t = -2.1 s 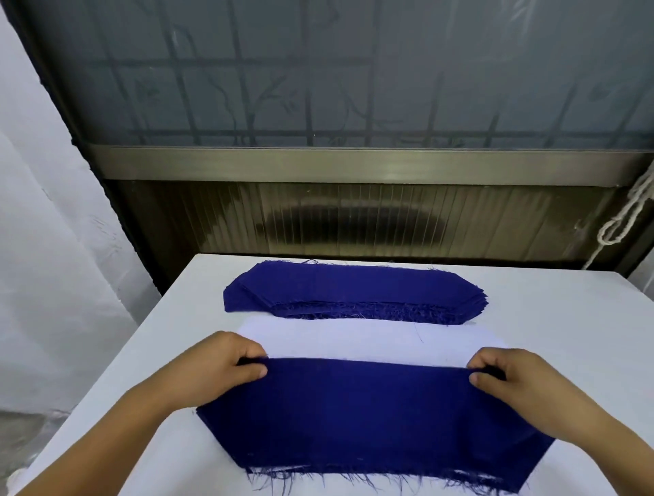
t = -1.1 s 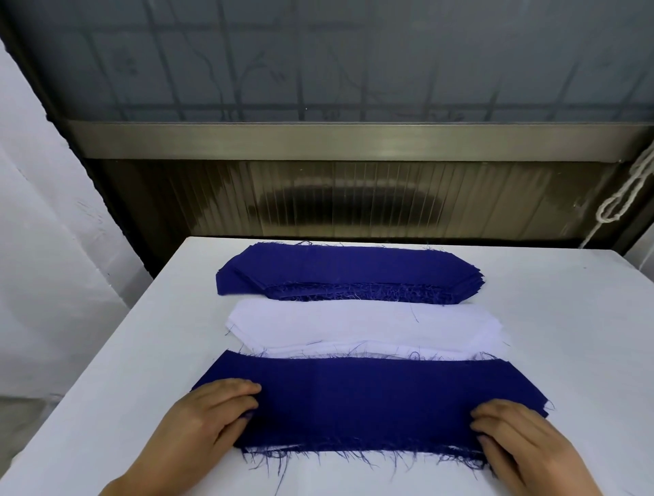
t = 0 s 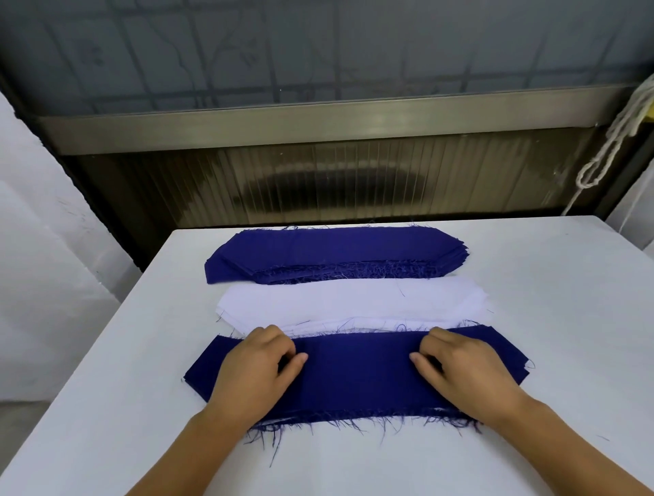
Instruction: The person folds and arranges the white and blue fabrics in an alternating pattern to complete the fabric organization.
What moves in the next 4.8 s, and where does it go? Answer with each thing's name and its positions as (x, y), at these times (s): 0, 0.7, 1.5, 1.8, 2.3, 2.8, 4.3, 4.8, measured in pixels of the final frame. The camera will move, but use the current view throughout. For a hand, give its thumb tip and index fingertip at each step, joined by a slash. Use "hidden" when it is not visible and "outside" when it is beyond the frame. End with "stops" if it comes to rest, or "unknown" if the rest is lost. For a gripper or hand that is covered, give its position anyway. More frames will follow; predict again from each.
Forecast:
blue fabric piece: (358, 373) (356, 404) stops
white fabric piece: (353, 302) (356, 303) (355, 302) (354, 301) (355, 298) (356, 377) (355, 362) (349, 365)
left hand: (302, 358)/(288, 364) (310, 320)/(310, 298) (303, 323)/(305, 318) (295, 316)/(297, 311) (278, 297)/(281, 294) (255, 360)/(264, 361) (241, 385)/(260, 380) (279, 378)/(272, 383)
right hand: (414, 355)/(434, 367) (411, 315)/(405, 302) (420, 313)/(415, 308) (423, 308)/(417, 303) (433, 306)/(428, 301) (451, 351)/(459, 361) (466, 373)/(452, 372) (424, 362)/(428, 366)

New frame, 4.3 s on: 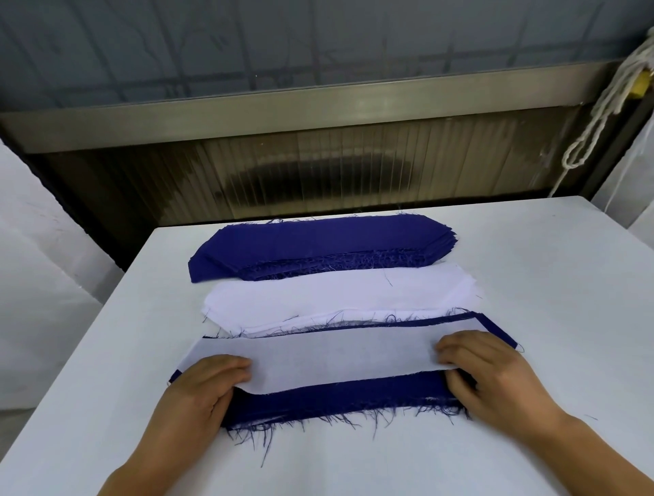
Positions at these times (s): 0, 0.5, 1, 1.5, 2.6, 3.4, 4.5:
white fabric piece: (345, 355) (333, 362) stops
white fabric piece: (339, 294) (339, 294) (339, 294) (339, 294) (340, 291) (333, 309) (336, 352)
left hand: (229, 386)/(249, 379) (267, 376)/(260, 381) (257, 351)/(244, 363) (288, 321)/(289, 304) (281, 318)/(286, 310) (236, 313)/(249, 304) (228, 382)/(239, 373)
right hand: (456, 360)/(443, 360) (414, 353)/(418, 356) (436, 332)/(450, 343) (403, 308)/(397, 297) (417, 301)/(407, 295) (428, 296)/(418, 294) (427, 362)/(416, 364)

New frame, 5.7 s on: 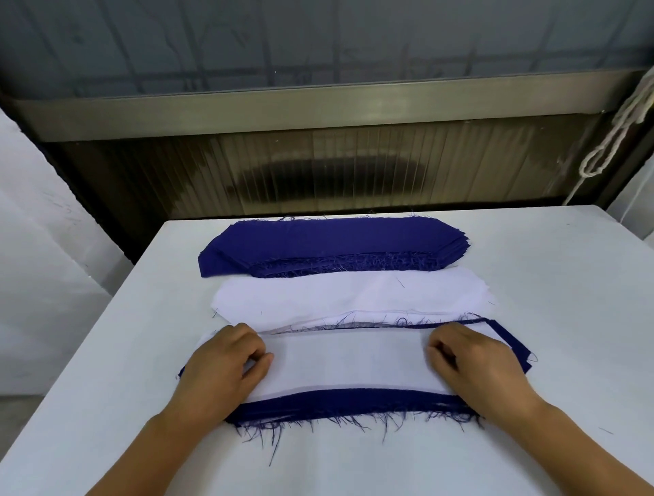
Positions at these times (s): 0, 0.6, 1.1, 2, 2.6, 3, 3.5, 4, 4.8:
blue fabric piece: (335, 239) (335, 239) (339, 234) (338, 238) (349, 326) (356, 349) (355, 361) (357, 361) (357, 367)
left hand: (267, 356)/(254, 365) (289, 262)/(290, 240) (286, 250)/(288, 252) (274, 269)/(274, 263) (263, 312)/(273, 313) (258, 363)/(259, 356) (229, 381)/(255, 355) (265, 395)/(270, 353) (290, 362)/(296, 352)
right hand: (436, 354)/(441, 358) (406, 254)/(400, 235) (405, 241)/(403, 249) (420, 260)/(415, 260) (425, 300)/(421, 307) (456, 357)/(437, 349) (443, 377)/(429, 377) (443, 378)/(431, 376) (415, 346)/(427, 354)

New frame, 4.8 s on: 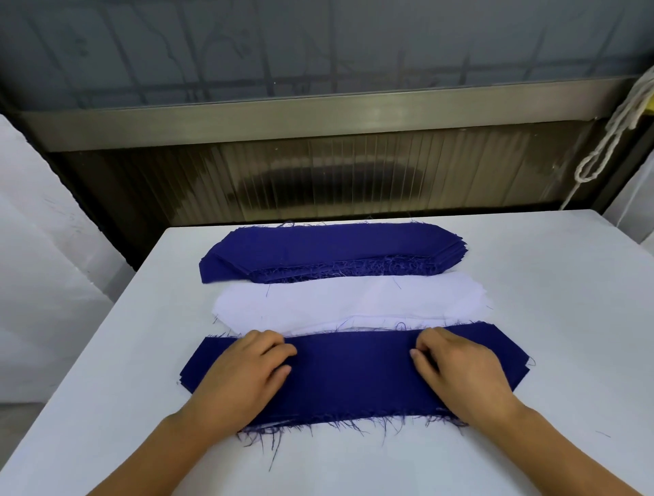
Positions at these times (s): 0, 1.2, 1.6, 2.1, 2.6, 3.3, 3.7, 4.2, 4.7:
blue fabric piece: (355, 371) (356, 406) stops
white fabric piece: (349, 300) (349, 300) (351, 297) (349, 295) (349, 299) (344, 319) (348, 372) (349, 375) (353, 371)
left hand: (289, 367)/(295, 358) (317, 323)/(318, 297) (304, 312)/(308, 313) (300, 312)/(301, 311) (276, 312)/(279, 313) (245, 319)/(246, 319) (263, 384)/(268, 382) (282, 388)/(277, 377) (286, 357)/(280, 362)
right hand: (414, 351)/(426, 359) (401, 317)/(395, 300) (407, 303)/(401, 302) (412, 299)/(406, 298) (430, 311)/(424, 316) (465, 314)/(451, 309) (463, 374)/(444, 371) (436, 381)/(442, 376) (433, 351)/(443, 359)

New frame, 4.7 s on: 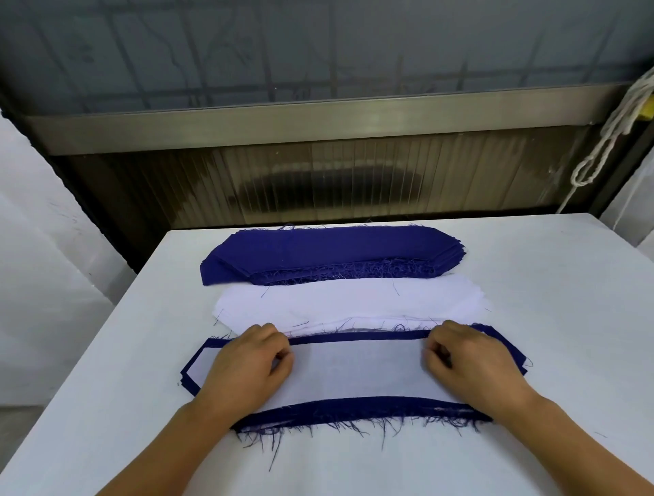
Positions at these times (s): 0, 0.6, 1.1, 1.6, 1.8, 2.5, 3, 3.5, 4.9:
white fabric piece: (349, 302) (349, 302) (350, 299) (353, 297) (346, 295) (338, 293) (344, 363) (345, 367) (345, 371)
left hand: (286, 358)/(280, 363) (302, 328)/(305, 311) (299, 327)/(304, 321) (291, 318)/(298, 316) (276, 310)/(283, 309) (245, 295)/(251, 297) (256, 389)/(261, 386) (263, 399)/(264, 394) (294, 266)/(294, 245)
right hand: (432, 352)/(441, 360) (409, 318)/(403, 309) (414, 316)/(409, 317) (421, 309)/(415, 309) (426, 304)/(422, 308) (451, 284)/(443, 290) (445, 373)/(438, 371) (452, 380)/(443, 379) (395, 259)/(389, 238)

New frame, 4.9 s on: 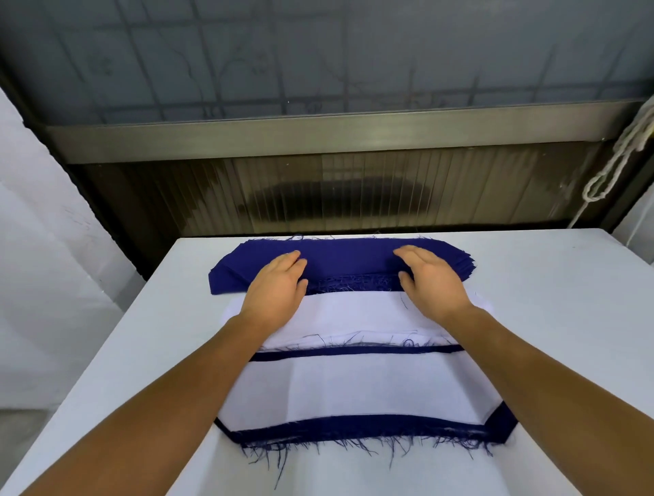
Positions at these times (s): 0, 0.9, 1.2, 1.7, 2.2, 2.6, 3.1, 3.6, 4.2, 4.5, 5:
blue fabric piece: (346, 259) (347, 259) (356, 324) (355, 323) (360, 373) (361, 377) (362, 381) stops
left hand: (303, 277)/(303, 255) (296, 282)/(297, 283) (282, 327)/(281, 327) (269, 304)/(280, 299) (268, 389)/(271, 392) (266, 399)/(272, 401) (306, 391)/(294, 399) (306, 365)/(288, 375) (299, 277)/(297, 254) (295, 288)/(298, 266) (289, 299)/(295, 286)
right hand: (404, 272)/(398, 251) (413, 276)/(406, 276) (431, 318)/(432, 324) (446, 297)/(439, 296) (458, 389)/(450, 394) (462, 395)/(453, 398) (426, 382)/(428, 387) (428, 359)/(442, 369) (413, 276)/(407, 256) (415, 278)/(410, 269) (418, 281)/(416, 282)

